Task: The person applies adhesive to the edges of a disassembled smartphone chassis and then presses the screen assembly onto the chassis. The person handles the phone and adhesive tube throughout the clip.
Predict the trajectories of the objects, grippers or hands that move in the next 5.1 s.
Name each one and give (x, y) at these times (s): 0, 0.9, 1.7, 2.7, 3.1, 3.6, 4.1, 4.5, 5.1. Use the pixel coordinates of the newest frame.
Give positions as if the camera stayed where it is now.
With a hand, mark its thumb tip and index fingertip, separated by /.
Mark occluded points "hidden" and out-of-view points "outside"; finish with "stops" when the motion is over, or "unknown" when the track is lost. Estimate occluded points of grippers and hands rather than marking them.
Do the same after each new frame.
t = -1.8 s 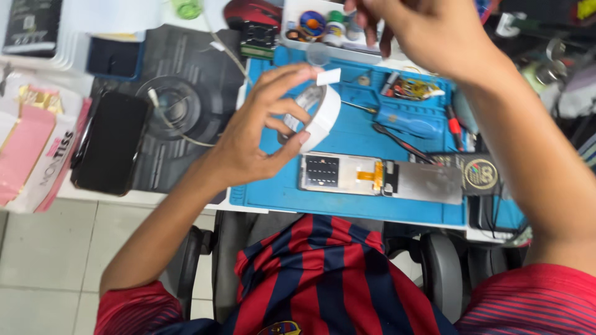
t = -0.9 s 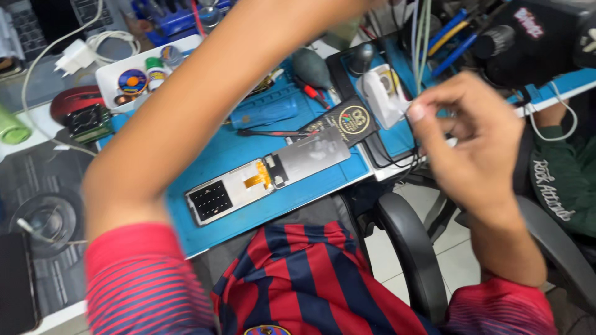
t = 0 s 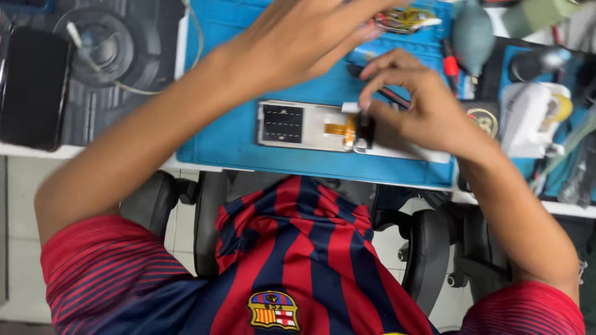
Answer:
small white tape strip: (351, 108) (312, 129) stops
right hand: (371, 109)/(365, 105) (326, 134)/(324, 128) (324, 135)/(323, 129) (322, 139)/(324, 131) (322, 140)/(323, 131) (320, 142)/(325, 131) (349, 134)/(354, 120) (306, 167)/(313, 128) (308, 163)/(317, 132)

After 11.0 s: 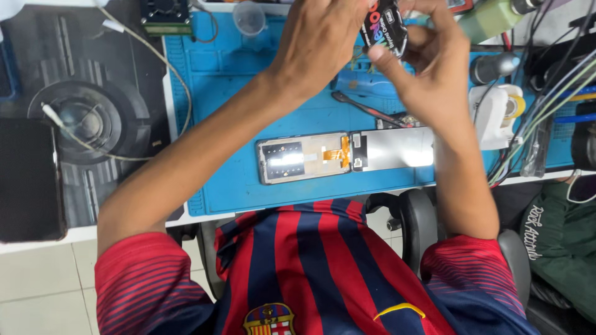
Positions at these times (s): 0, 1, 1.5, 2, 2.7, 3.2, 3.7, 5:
black T-7000 adhesive tube: (385, 28) (367, 53) (359, 60) (348, 61) (345, 58) (348, 50) (347, 46) (352, 65)
small white tube cap: hidden (374, 88) (362, 103) (348, 105) (328, 99) (345, 88) (331, 73) (339, 93)
right hand: (376, 53)/(398, 21) (364, 34)/(383, 11) (368, 25)/(378, 18) (384, 31)/(379, 30) (374, 35)/(374, 25) (373, 25)/(375, 19) (369, 29)/(384, 27) (373, 60)/(380, 44)

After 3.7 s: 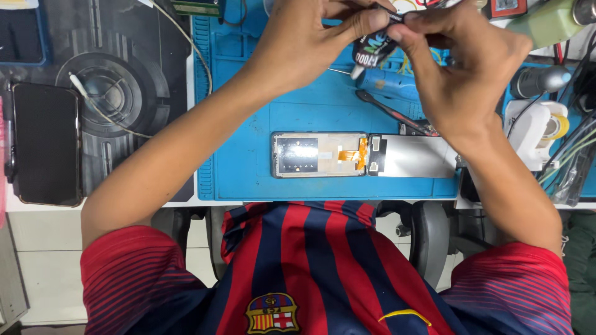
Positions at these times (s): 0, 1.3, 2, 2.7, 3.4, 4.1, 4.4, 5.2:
black T-7000 adhesive tube: (374, 45) (379, 64) (368, 83) (340, 130) (358, 155) (343, 171) (342, 178) (347, 170)
small white tube cap: (357, 72) (363, 92) (332, 97) (292, 130) (239, 115) (237, 122) stops
left hand: (386, 19)/(389, 8) (379, 46)/(392, 27) (358, 106)/(345, 63) (310, 144)/(296, 124) (260, 129)/(259, 116) (297, 176)/(298, 166) (300, 180)/(297, 171) (309, 159)/(307, 151)
right hand: (399, 27)/(415, 25) (401, 59)/(410, 42) (373, 83)/(376, 57) (331, 138)/(335, 116) (358, 167)/(358, 145) (343, 181)/(336, 160) (343, 188)/(337, 169) (343, 182)/(346, 163)

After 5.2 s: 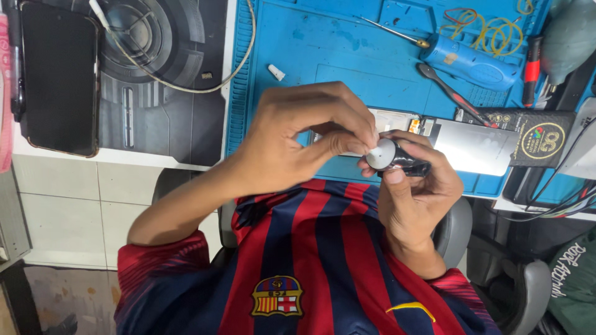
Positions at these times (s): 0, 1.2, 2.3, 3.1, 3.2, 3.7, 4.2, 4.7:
black T-7000 adhesive tube: (399, 158) (398, 153) (409, 140) (394, 148) (394, 149) (391, 143) (365, 154) (356, 161)
left hand: (368, 145)/(369, 136) (359, 123)/(353, 122) (387, 142)/(390, 120) (383, 146)/(385, 130) (381, 145)/(383, 131) (315, 68)/(316, 69) (285, 76)/(293, 60) (274, 70)/(273, 40)
right hand: (391, 172)/(398, 149) (388, 163)/(400, 141) (421, 152)/(407, 128) (404, 154)/(389, 129) (404, 155)/(388, 129) (405, 153)/(391, 133) (349, 161)/(369, 140) (339, 164)/(355, 151)

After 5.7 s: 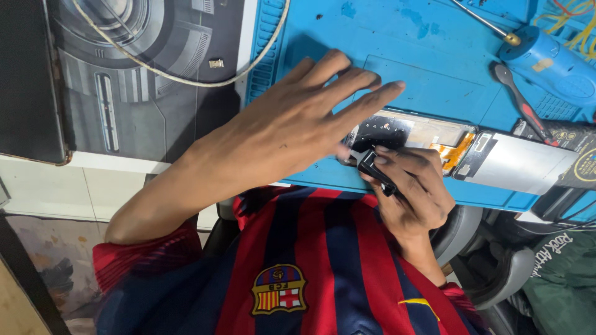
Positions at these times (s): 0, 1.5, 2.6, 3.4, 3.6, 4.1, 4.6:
black T-7000 adhesive tube: (374, 168) (372, 174) (372, 175) (371, 178) (371, 180) (372, 181) (431, 183)
left hand: (337, 150)/(395, 89) (335, 164)/(392, 88) (334, 164)/(392, 89) (334, 165)/(392, 90) (335, 164)/(391, 89) (332, 164)/(392, 89) (338, 147)/(384, 83)
right hand: (359, 169)/(381, 157) (357, 176)/(376, 161) (357, 179)/(376, 164) (356, 182)/(373, 168) (356, 183)/(373, 169) (358, 185)/(374, 169) (413, 181)/(426, 169)

